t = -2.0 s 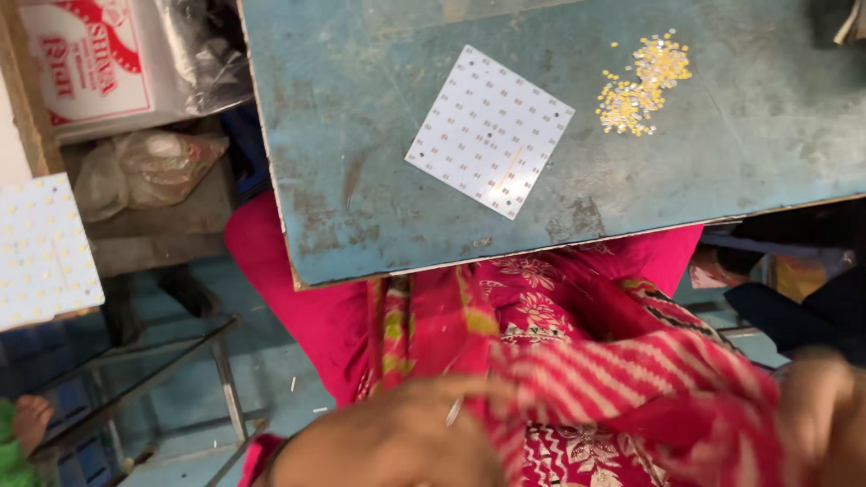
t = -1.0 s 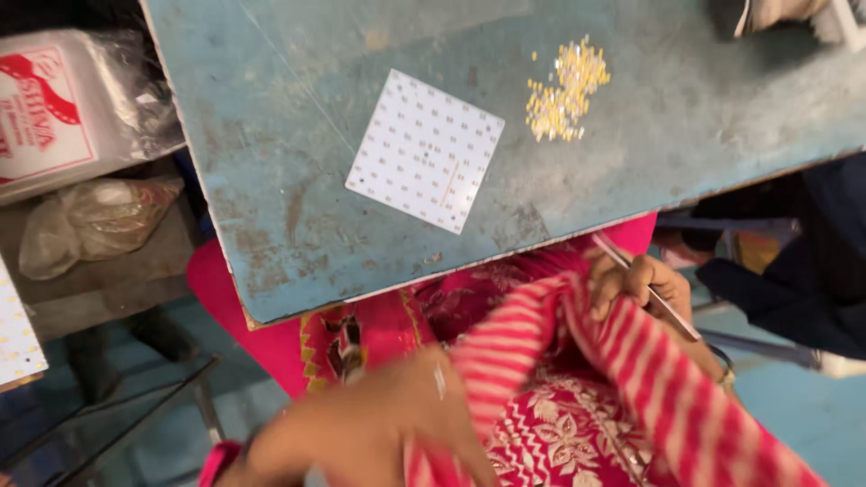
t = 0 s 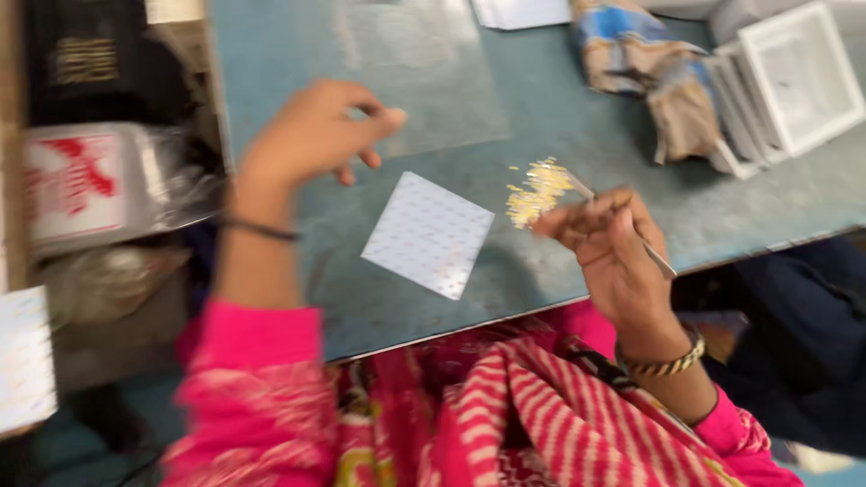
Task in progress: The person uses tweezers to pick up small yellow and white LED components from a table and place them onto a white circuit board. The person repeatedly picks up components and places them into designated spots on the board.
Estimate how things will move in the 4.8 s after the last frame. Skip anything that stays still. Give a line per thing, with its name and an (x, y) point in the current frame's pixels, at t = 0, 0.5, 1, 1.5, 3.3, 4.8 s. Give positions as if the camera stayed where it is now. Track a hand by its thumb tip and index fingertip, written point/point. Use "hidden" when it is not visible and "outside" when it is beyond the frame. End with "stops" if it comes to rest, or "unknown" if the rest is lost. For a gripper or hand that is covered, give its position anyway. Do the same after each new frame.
metal tweezers: (622, 226) (590, 257) (667, 239) (627, 237) hidden (605, 326)
white square circuit board: (428, 235) (444, 241) (454, 244) stops
left hand: (413, 117)/(398, 121) (410, 168)/(400, 181) (448, 97)/(444, 120) (503, 140)/(491, 149) (609, 129)/(586, 120) (462, 149)/(455, 140)
right hand: (619, 222)/(589, 221) (587, 254)/(578, 235) (694, 238)/(651, 222) (665, 233)/(618, 215) outside (580, 320)/(588, 308)

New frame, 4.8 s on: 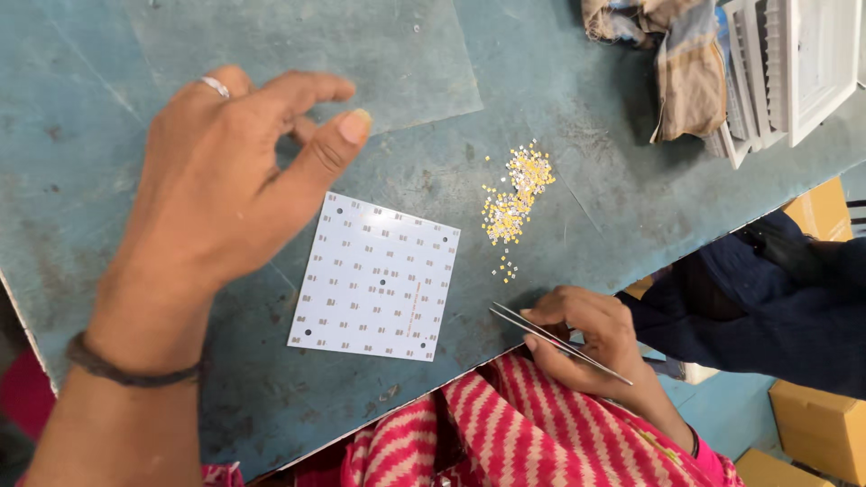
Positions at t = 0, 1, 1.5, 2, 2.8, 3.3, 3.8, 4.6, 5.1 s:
metal tweezers: (563, 345) (558, 321) (402, 376) (531, 292) (516, 280) (512, 279) (438, 354) (514, 282) (505, 282)
pile of yellow and white LED chips: (517, 196) (517, 196) (517, 196) (517, 196) (499, 187) (497, 195) stops
tiny yellow LED chip: hidden (482, 280) (266, 373) (269, 377) (273, 382) stops
left hand: (364, 129)/(347, 93) (397, 185)/(378, 161) (439, 204)/(413, 185) (421, 212)/(398, 191) (436, 239)/(410, 204) (431, 244)/(406, 205) (438, 244)/(418, 210) (424, 242)/(402, 207) (425, 243)/(401, 206)
right hand: (533, 335)/(542, 320) (520, 302)/(531, 291) (368, 364)/(361, 354) (481, 242)/(497, 243) (472, 253)/(487, 248) (465, 249)/(486, 251) (394, 341)/(394, 321) (468, 256)/(479, 245) (463, 259)/(473, 249)

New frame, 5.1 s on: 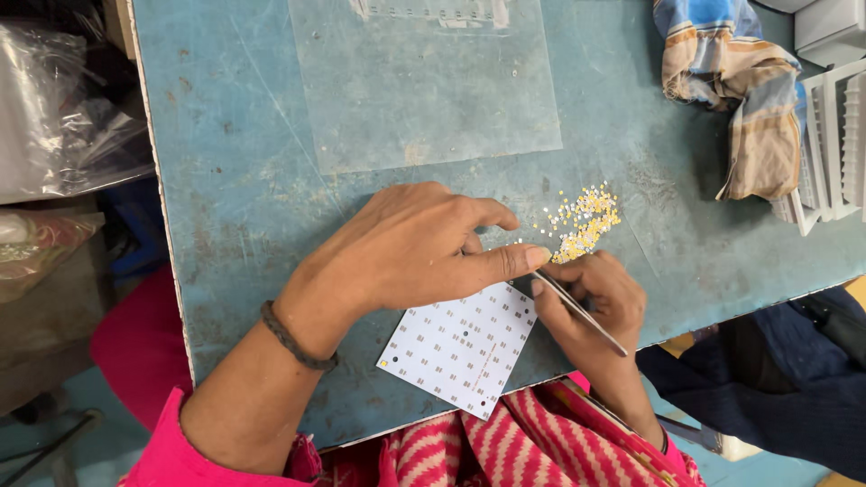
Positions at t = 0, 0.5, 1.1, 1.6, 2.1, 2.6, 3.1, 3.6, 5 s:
metal tweezers: (578, 310) (568, 333) (587, 315) (577, 314) (564, 345) (496, 348) (759, 354) (728, 349) (605, 367)
left hand: (537, 263)/(500, 226) (539, 258)/(505, 236) (532, 266)/(494, 230) (529, 270)/(493, 236) (530, 267)/(496, 241) (556, 264)/(514, 229) (478, 279)/(473, 234) (422, 286)/(440, 230) (531, 261)/(500, 231)
right hand: (539, 282)/(550, 274) (519, 302)/(528, 298) (549, 289)/(559, 276) (535, 295)/(547, 280) (516, 320)/(522, 306) (463, 337)/(471, 321) (730, 324)/(731, 326) (706, 332)/(712, 329) (568, 342)/(577, 332)

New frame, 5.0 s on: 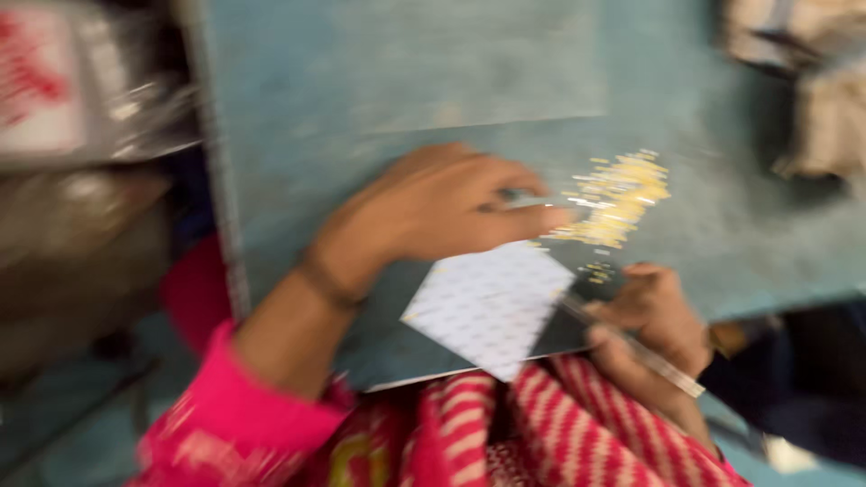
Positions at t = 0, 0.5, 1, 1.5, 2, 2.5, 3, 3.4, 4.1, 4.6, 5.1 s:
metal tweezers: (633, 346) (496, 346) (630, 287) (609, 269) (617, 286) (571, 323) (507, 343) (522, 342) (526, 318) (618, 297) (573, 302)
left hand: (556, 226)/(529, 200) (572, 232)/(530, 219) (560, 225)/(532, 199) (558, 231)/(523, 210) (560, 232)/(524, 208) (561, 233)/(531, 212) (572, 236)/(532, 209) (571, 236)/(533, 210) (567, 231)/(533, 209) (560, 233)/(531, 205) (556, 232)/(529, 212)
right hand: (595, 319)/(605, 308) (469, 330)/(469, 316) (593, 259)/(605, 249) (576, 251)/(587, 235) (574, 260)/(586, 246) (534, 300)/(544, 283) (477, 330)/(480, 312) (486, 322)/(494, 304) (492, 303)/(500, 287) (582, 277)/(594, 259) (535, 288)/(542, 269)

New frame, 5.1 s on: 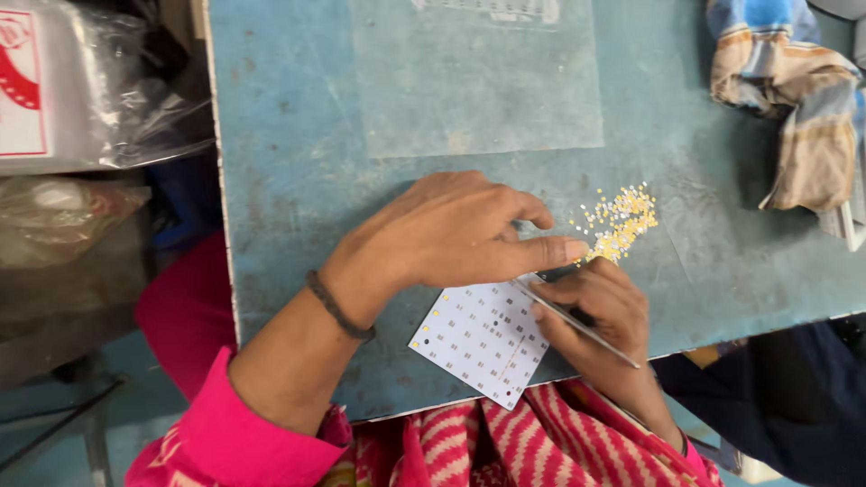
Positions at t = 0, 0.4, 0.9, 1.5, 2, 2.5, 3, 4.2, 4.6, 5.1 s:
metal tweezers: (576, 323) (545, 322) (641, 305) (625, 303) (623, 305) (556, 309) (594, 304) (628, 280) (562, 297) (572, 298)
left hand: (572, 258)/(536, 235) (574, 257)/(530, 238) (572, 256)/(535, 225) (574, 258)/(538, 223) (572, 256)/(533, 222) (572, 238)/(539, 200) (564, 229)/(529, 201) (559, 228)/(526, 197) (557, 225)/(518, 198) (551, 225)/(515, 201)
right hand: (538, 309)/(546, 291) (504, 305)/(514, 289) (606, 276)/(618, 270) (591, 281)/(601, 269) (588, 282)/(597, 269) (512, 290)/(523, 276) (556, 280)/(567, 263) (600, 261)/(610, 251) (518, 282)/(526, 263) (533, 283)/(542, 264)

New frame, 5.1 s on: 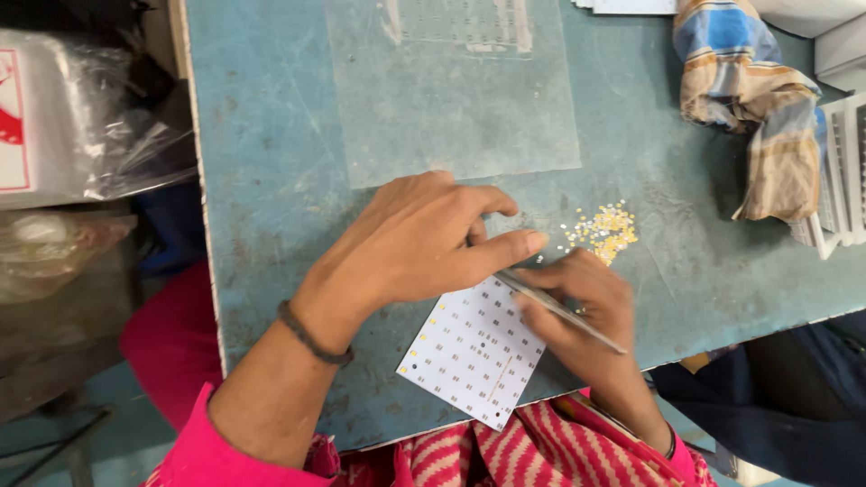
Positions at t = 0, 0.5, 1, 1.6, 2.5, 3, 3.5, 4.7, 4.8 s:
metal tweezers: (562, 313) (624, 293) (619, 288) (553, 315) (596, 338) (592, 327) (585, 327) (623, 371) (622, 370)
right hand: (523, 298)/(532, 280) (598, 270)/(607, 263) (594, 270)/(607, 274) (522, 310)/(525, 287) (560, 321)/(569, 308) (557, 314)/(567, 294) (554, 313)/(563, 294) (606, 370)/(606, 350) (604, 368)/(607, 351)

